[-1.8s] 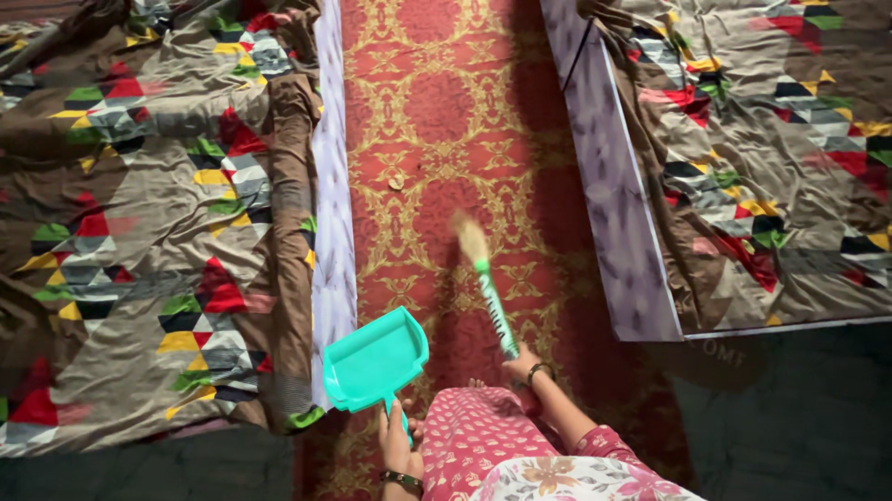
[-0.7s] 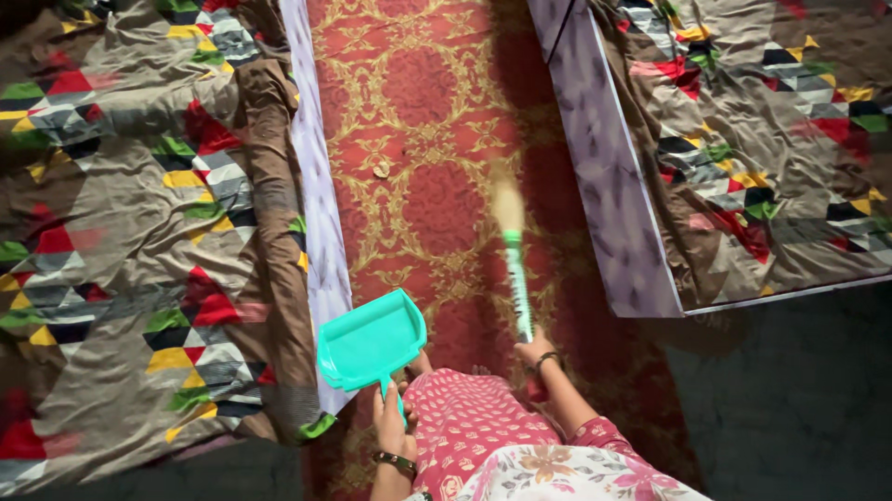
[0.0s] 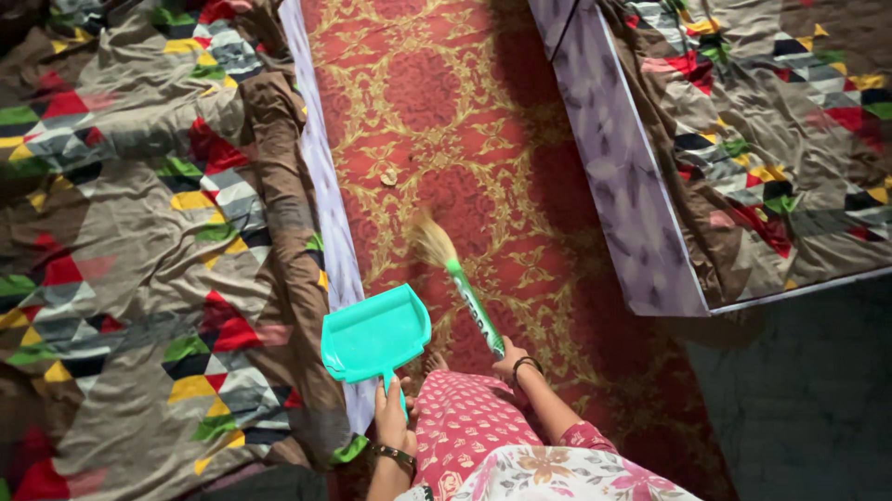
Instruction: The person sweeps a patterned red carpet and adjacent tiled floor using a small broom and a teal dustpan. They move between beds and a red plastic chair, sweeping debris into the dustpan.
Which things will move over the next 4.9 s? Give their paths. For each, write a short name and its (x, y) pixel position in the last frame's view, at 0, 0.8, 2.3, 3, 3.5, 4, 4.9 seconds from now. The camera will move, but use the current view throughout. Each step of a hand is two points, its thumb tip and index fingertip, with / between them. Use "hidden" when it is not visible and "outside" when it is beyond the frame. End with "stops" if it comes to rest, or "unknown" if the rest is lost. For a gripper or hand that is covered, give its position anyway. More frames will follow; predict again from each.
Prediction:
teal plastic dustpan: (376, 335) (394, 319) (406, 494) outside outside outside outside
small broom with green, white and red handle: (466, 291) (525, 326) (489, 412) (497, 454) outside outside outside
left hand: (394, 379)/(395, 374) (410, 360)/(413, 355) outside outside outside outside outside
right hand: (493, 366)/(499, 339) (499, 363)/(501, 363) (544, 476)/(541, 466) outside outside outside outside

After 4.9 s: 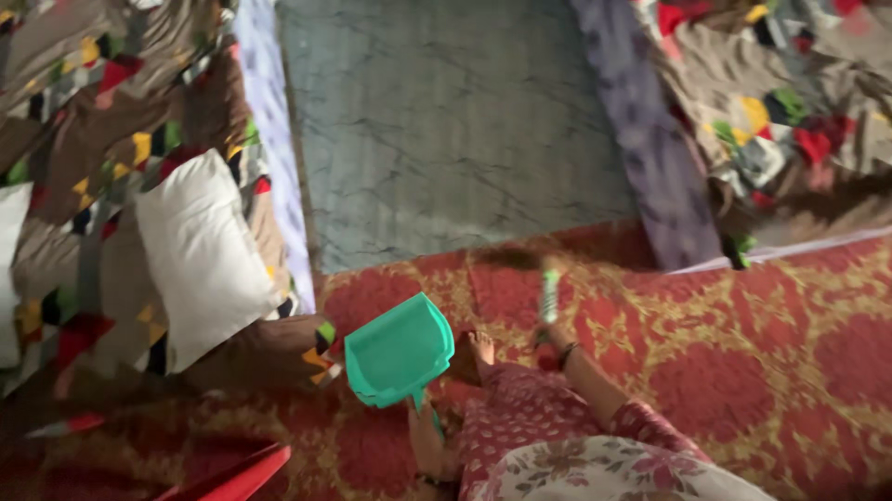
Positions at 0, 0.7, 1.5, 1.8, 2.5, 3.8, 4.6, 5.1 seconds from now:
teal plastic dustpan: (399, 351) (354, 298) (339, 268) (331, 266) (280, 216) (314, 186) (342, 207) (341, 197)
small broom with green, white and red handle: (549, 295) (394, 256) (491, 196) (396, 263) (449, 173) (375, 160) (475, 114) (403, 155)
left hand: (427, 402)/(422, 385) (414, 347)/(392, 331) (366, 309)/(376, 308) (356, 310)/(359, 307) (295, 255)/(301, 254) (332, 223)/(334, 221) (369, 234)/(373, 237) (375, 228)/(374, 235)
right hand: (528, 320)/(527, 326) (424, 308)/(422, 308) (464, 240)/(467, 250) (406, 299)/(412, 303) (413, 209)/(413, 217) (386, 210)/(389, 211) (453, 159)/(453, 167) (418, 190)/(424, 195)

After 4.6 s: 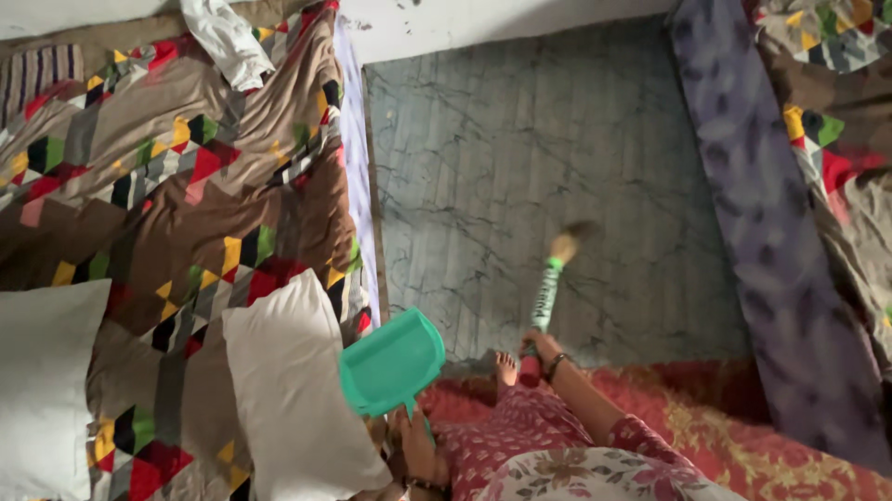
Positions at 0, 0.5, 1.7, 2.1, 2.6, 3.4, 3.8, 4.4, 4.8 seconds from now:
teal plastic dustpan: (392, 363) (392, 348) (412, 292) (387, 268) (376, 229) (370, 255) (365, 273) (372, 272) (377, 272)
small broom with green, white and red handle: (549, 285) (465, 319) (493, 293) (558, 265) (421, 275) (451, 225) (454, 259) (458, 221) (458, 249)
left hand: (414, 405)/(417, 400) (421, 393)/(418, 394) (420, 345)/(428, 353) (389, 312)/(390, 310) (375, 278)/(382, 275) (381, 300)/(388, 298) (396, 332)/(384, 311) (386, 318)/(379, 311) (392, 315)/(397, 310)
right hand: (516, 329)/(515, 337) (473, 362)/(479, 369) (492, 338)/(488, 344) (519, 289)/(518, 294) (421, 296)/(423, 303) (456, 281)/(457, 286) (460, 295)/(460, 299) (459, 279)/(458, 286) (463, 285)/(463, 293)

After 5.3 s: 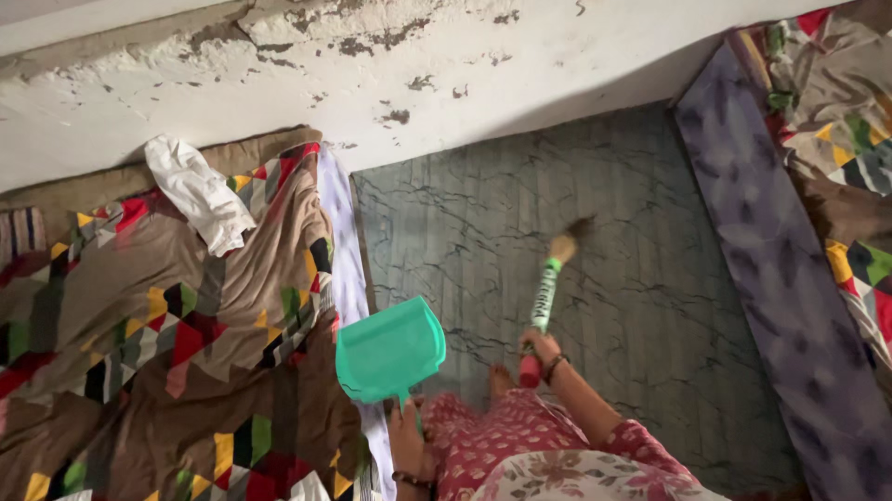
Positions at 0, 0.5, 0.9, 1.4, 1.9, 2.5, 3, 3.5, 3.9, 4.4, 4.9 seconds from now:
teal plastic dustpan: (390, 349) (400, 338) (357, 333) (344, 299) (332, 292) (348, 274) (380, 256) (425, 259) (439, 234) (491, 166) (532, 129)
small broom with green, white and red handle: (548, 284) (489, 317) (562, 296) (405, 329) (529, 279) (412, 284) (547, 245) (479, 279) (573, 259) (607, 210) (626, 266)
left hand: (408, 400)/(417, 395) (414, 388)/(417, 378) (371, 384)/(379, 378) (355, 351)/(360, 345) (342, 340)/(348, 335) (355, 322)/(361, 318) (385, 303)/(389, 296) (423, 302)/(426, 301) (438, 274)/(441, 276) (472, 201)/(476, 204) (508, 155)/(508, 165)
right hand: (520, 329)/(519, 334) (497, 357)/(496, 366) (525, 328)/(525, 332) (406, 365)/(406, 365) (495, 306)/(491, 314) (412, 322)/(413, 330) (514, 276)/(513, 281) (472, 303)/(469, 314) (546, 278)/(541, 284) (562, 236)/(557, 240) (596, 246)/(592, 249)

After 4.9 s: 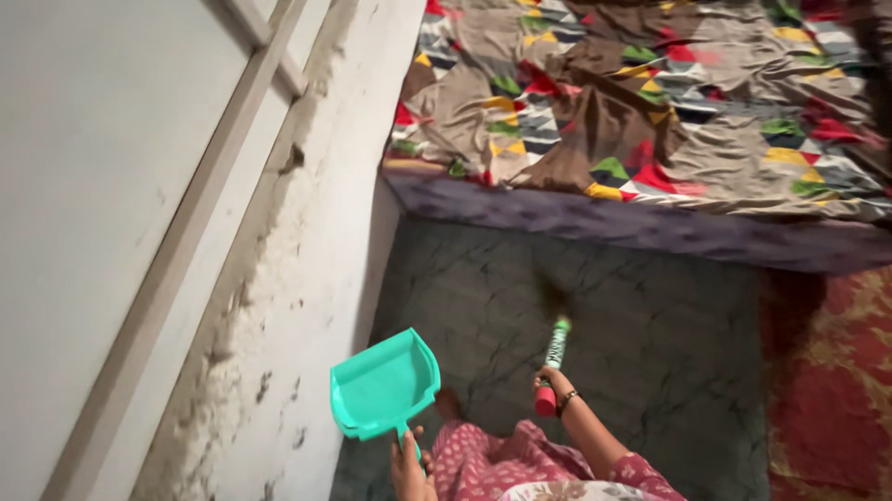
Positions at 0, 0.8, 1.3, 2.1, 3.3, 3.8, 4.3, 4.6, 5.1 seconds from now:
teal plastic dustpan: (385, 385) (396, 347) (383, 346) (387, 345) (406, 315) (428, 294) (422, 287) (426, 276) (421, 272)
small broom with green, white and red handle: (557, 342) (462, 376) (519, 348) (534, 372) (573, 323) (465, 338) (599, 325) (572, 307) (509, 329)
left hand: (407, 427)/(413, 425) (399, 390)/(407, 386) (380, 392)/(387, 388) (383, 392)/(389, 388) (407, 351)/(413, 350) (424, 329)/(428, 329) (418, 324)/(423, 322) (421, 313)/(426, 313) (413, 311)/(419, 313)
right hand: (529, 361)/(531, 366) (461, 407)/(463, 413) (479, 390)/(481, 394) (493, 398)/(493, 403) (526, 347)/(527, 351) (457, 356)/(461, 362) (563, 335)/(565, 338) (539, 343)/(542, 346) (503, 354)/(503, 357)

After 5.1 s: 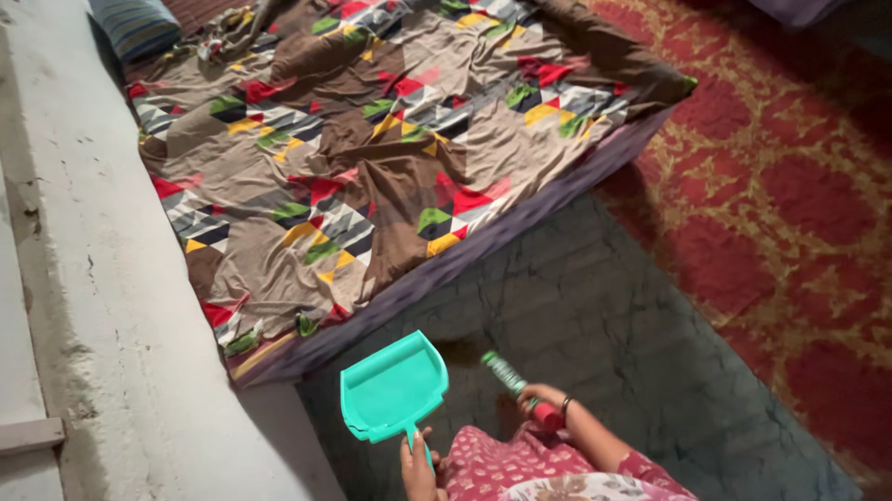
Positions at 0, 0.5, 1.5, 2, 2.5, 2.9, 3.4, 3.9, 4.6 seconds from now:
teal plastic dustpan: (393, 387) (390, 383) (378, 406) (379, 415) (372, 401) (389, 372) (393, 366) (443, 339) (454, 336)
small broom with green, white and red handle: (502, 370) (532, 325) (523, 351) (424, 455) (535, 336) (462, 364) (517, 380) (522, 338) (608, 340)
left hand: (414, 428)/(420, 422) (408, 433)/(412, 426) (394, 452)/(401, 445) (394, 456)/(399, 446) (388, 446)/(395, 440) (399, 422)/(405, 416) (397, 413)/(404, 410) (444, 388)/(450, 386) (458, 381)/(464, 377)
right hand: (514, 396)/(516, 399) (518, 377)/(522, 379) (499, 400)/(505, 402) (425, 489)/(422, 491) (505, 377)/(510, 378) (467, 413)/(469, 415) (497, 407)/(502, 410) (518, 401)/(524, 401) (573, 379)/(577, 381)

